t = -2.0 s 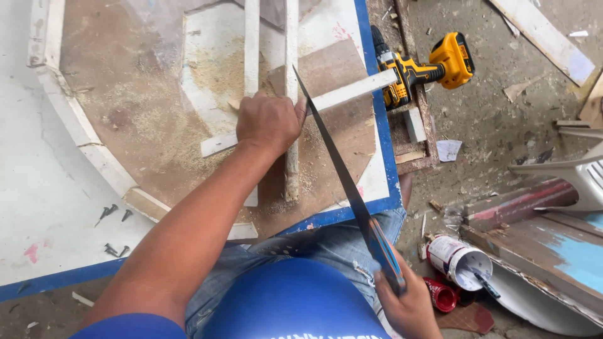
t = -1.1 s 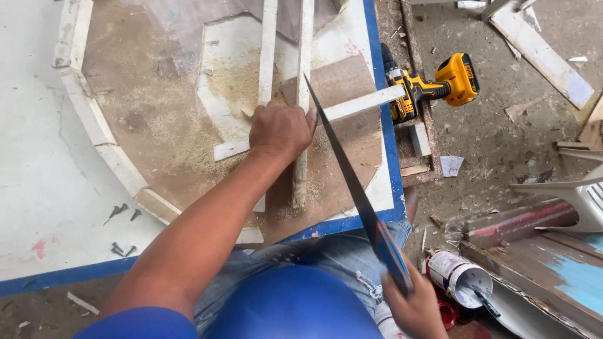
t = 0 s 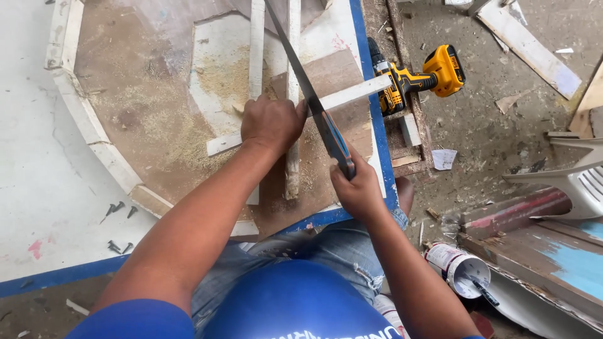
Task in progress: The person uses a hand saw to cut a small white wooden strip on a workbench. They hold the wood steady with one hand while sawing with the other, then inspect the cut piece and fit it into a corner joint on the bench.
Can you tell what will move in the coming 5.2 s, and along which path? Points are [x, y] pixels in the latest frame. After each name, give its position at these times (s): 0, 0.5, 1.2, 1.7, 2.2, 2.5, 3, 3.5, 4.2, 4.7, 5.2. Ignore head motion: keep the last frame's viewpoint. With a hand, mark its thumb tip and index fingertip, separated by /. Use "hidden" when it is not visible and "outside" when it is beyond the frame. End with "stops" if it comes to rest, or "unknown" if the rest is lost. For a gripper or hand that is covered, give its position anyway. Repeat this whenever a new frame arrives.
hand saw with blue and black handle: [306, 87] [360, 208] [351, 193] [304, 80] [360, 210] [305, 86] [359, 207] [309, 92] [312, 101] [361, 212] [306, 86]
right hand: [333, 170]/[335, 144] [386, 288]/[394, 258] [378, 276]/[384, 247] [331, 163]/[333, 137] [388, 287]/[390, 258] [334, 166]/[333, 151] [385, 284]/[395, 259] [334, 175]/[334, 156] [338, 183]/[344, 163] [386, 288]/[392, 256] [331, 169]/[333, 147]

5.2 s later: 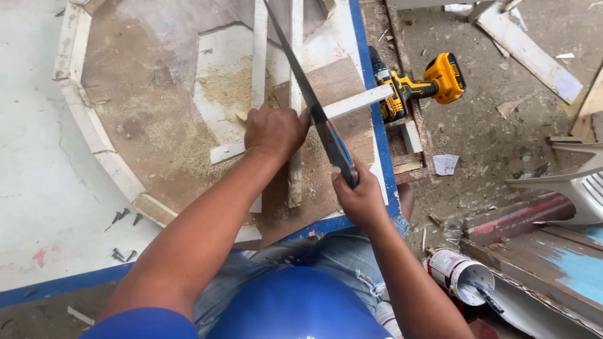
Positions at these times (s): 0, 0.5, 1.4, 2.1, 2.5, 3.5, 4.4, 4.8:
hand saw with blue and black handle: [309, 94] [362, 212] [359, 206] [362, 216] [308, 93] [311, 99] [311, 101] [365, 220]
right hand: [335, 176]/[336, 154] [385, 288]/[390, 263] [381, 290]/[391, 260] [386, 292]/[390, 263] [336, 175]/[335, 169] [336, 181]/[336, 164] [337, 188]/[340, 163] [389, 299]/[395, 269]

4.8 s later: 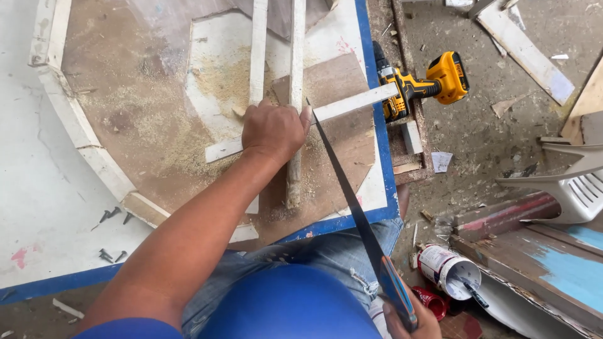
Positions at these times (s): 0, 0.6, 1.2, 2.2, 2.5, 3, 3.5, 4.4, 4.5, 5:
hand saw with blue and black handle: [363, 222] [329, 144] [314, 107] [307, 91] [347, 195] [311, 97] [356, 220] [360, 225] [351, 203] [320, 123]
right hand: [385, 303]/[392, 273] [352, 226]/[351, 209] [341, 193]/[345, 170] [331, 183]/[334, 155] [369, 277]/[369, 251] [336, 179]/[334, 154] [380, 301]/[382, 264] [372, 307]/[382, 268] [371, 298]/[379, 264] [340, 208]/[346, 189]

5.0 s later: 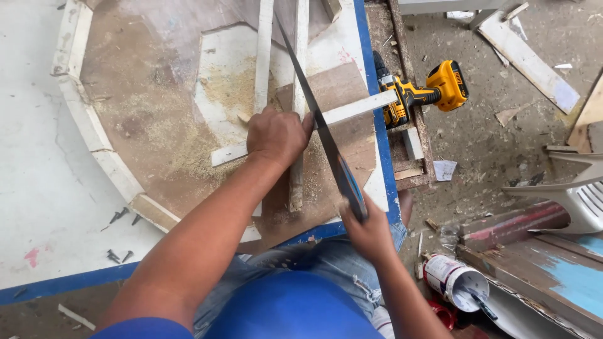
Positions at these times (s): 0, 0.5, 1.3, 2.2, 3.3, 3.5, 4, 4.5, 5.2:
hand saw with blue and black handle: [322, 126] [337, 165] [345, 188] [347, 187] [313, 103] [319, 116] [343, 175] [335, 163] [308, 92]
right hand: [342, 209]/[348, 191] [359, 239]/[362, 214] [366, 268]/[371, 240] [367, 272]/[371, 249] [337, 179]/[334, 161] [342, 194]/[339, 171] [365, 253]/[366, 227] [354, 244]/[360, 219] [335, 181]/[333, 156]

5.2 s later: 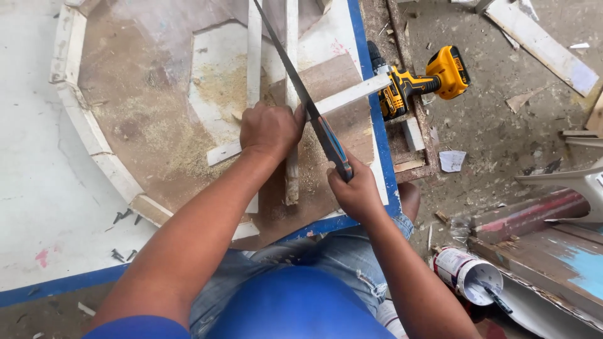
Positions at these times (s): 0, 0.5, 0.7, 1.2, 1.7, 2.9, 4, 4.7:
hand saw with blue and black handle: [301, 88] [359, 215] [347, 185] [300, 87] [295, 81] [331, 173] [350, 207] [315, 140]
left hand: [306, 107]/[287, 127] [302, 109]/[283, 135] [304, 106]/[285, 133] [306, 106]/[287, 125] [305, 105]/[287, 122] [289, 104]/[277, 133] [290, 104]/[275, 135] [290, 105]/[276, 126]
right hand: [331, 175]/[329, 151] [387, 292]/[389, 262] [375, 260]/[375, 241] [330, 171]/[331, 146] [328, 170]/[325, 148] [358, 249]/[359, 218] [374, 283]/[377, 256] [342, 220]/[347, 196]

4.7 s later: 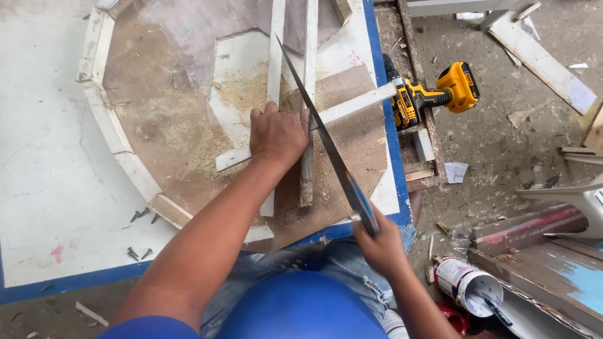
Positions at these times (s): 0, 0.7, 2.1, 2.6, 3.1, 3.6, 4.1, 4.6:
hand saw with blue and black handle: [331, 147] [304, 92] [357, 203] [314, 112] [339, 166] [328, 144] [324, 131] [314, 109]
right hand: [355, 227]/[360, 204] [335, 176]/[332, 155] [386, 278]/[385, 253] [342, 192]/[345, 169] [364, 243]/[366, 221] [356, 218]/[356, 201] [355, 209]/[357, 199] [343, 191]/[340, 181]

